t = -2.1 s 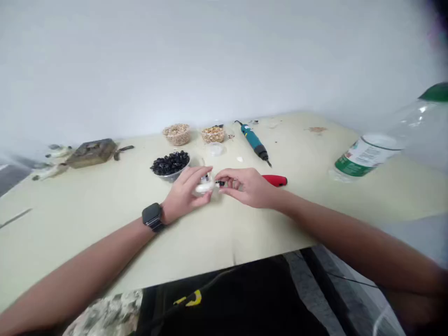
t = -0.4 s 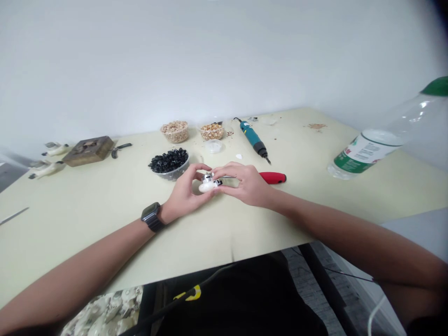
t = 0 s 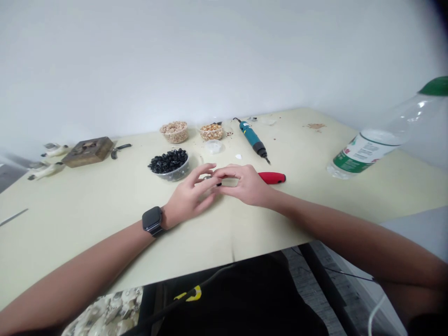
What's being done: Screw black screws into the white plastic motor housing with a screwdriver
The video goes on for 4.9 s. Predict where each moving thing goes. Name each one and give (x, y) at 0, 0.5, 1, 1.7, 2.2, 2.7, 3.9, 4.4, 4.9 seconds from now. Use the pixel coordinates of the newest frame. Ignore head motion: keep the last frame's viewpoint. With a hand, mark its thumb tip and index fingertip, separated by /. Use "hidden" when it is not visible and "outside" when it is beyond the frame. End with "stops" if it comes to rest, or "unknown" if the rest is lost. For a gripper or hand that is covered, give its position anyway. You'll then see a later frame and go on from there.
white plastic motor housing: (209, 179) (208, 179) (210, 182) (210, 184) (209, 184) (210, 184) (218, 181) stops
left hand: (214, 193)/(223, 181) (213, 193)/(226, 184) (215, 192)/(222, 180) (215, 190)/(217, 181) (211, 186)/(215, 182) (212, 187)/(215, 181) (212, 184)/(204, 175) (213, 183)/(202, 175) (211, 180)/(202, 174)
right hand: (215, 189)/(211, 182) (218, 187)/(212, 184) (214, 188)/(212, 179) (215, 187)/(212, 181) (213, 187)/(211, 184) (212, 187)/(211, 182) (215, 188)/(207, 178) stops

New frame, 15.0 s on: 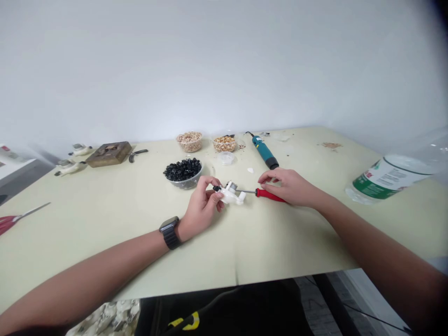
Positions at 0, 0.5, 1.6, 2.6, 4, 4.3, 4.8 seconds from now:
white plastic motor housing: (230, 195) (231, 196) (232, 196) (228, 194) (221, 206) stops
red-handled screwdriver: (265, 194) (264, 196) (266, 196) (270, 175) (268, 188) (269, 193) (269, 194)
left hand: (222, 190)/(215, 189) (224, 191)/(216, 188) (225, 192)/(216, 188) (220, 187)/(212, 183) (219, 198)/(217, 189) stops
right hand: (263, 186)/(260, 185) (260, 189)/(259, 188) (261, 191)/(260, 190) (267, 190)/(267, 179) (268, 196)/(260, 189) (272, 205)/(268, 194) (270, 204)/(266, 194)

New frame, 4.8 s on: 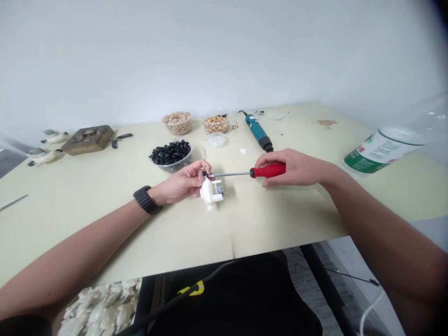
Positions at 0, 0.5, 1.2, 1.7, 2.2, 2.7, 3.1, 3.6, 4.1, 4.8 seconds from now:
white plastic motor housing: (211, 191) (210, 194) (208, 194) (209, 198) (212, 198) (224, 196) (228, 191) (221, 185) (201, 175) (200, 176)
red-handled screwdriver: (260, 173) (261, 173) (258, 174) (260, 174) (262, 173) (244, 172) (239, 173) (234, 174) (251, 163) (249, 166)
left hand: (210, 180)/(208, 175) (210, 183)/(208, 175) (208, 181)/(208, 176) (210, 185)/(210, 180) (211, 184)/(212, 181) (220, 180)/(216, 177) (223, 177)/(219, 174) (233, 183)/(230, 178) (202, 169)/(203, 167) (203, 170)/(202, 168)
right hand: (262, 184)/(258, 174) (264, 187)/(263, 173) (262, 179)/(262, 182) (262, 182)/(268, 176) (265, 188)/(266, 178) (243, 195)/(236, 183) (233, 196)/(231, 181) (226, 193)/(233, 182) (249, 171)/(249, 164) (248, 173)/(249, 169)

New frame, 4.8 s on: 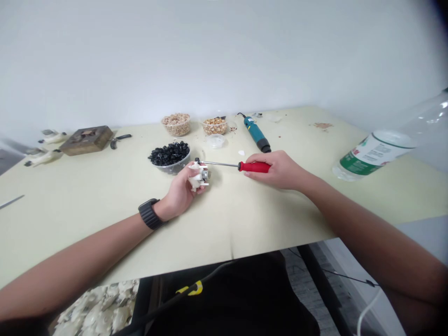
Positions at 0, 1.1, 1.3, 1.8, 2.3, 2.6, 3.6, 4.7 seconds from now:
left hand: (201, 171)/(201, 169) (203, 176)/(201, 174) (204, 179)/(202, 174) (204, 182)/(203, 175) (200, 181)/(200, 176) stops
right hand: (246, 174)/(247, 171) (245, 176)/(245, 175) (245, 180)/(247, 178) (247, 170)/(249, 166) (244, 174)/(245, 174) (243, 183)/(248, 175) (247, 172)/(248, 169) (240, 175)/(248, 185)

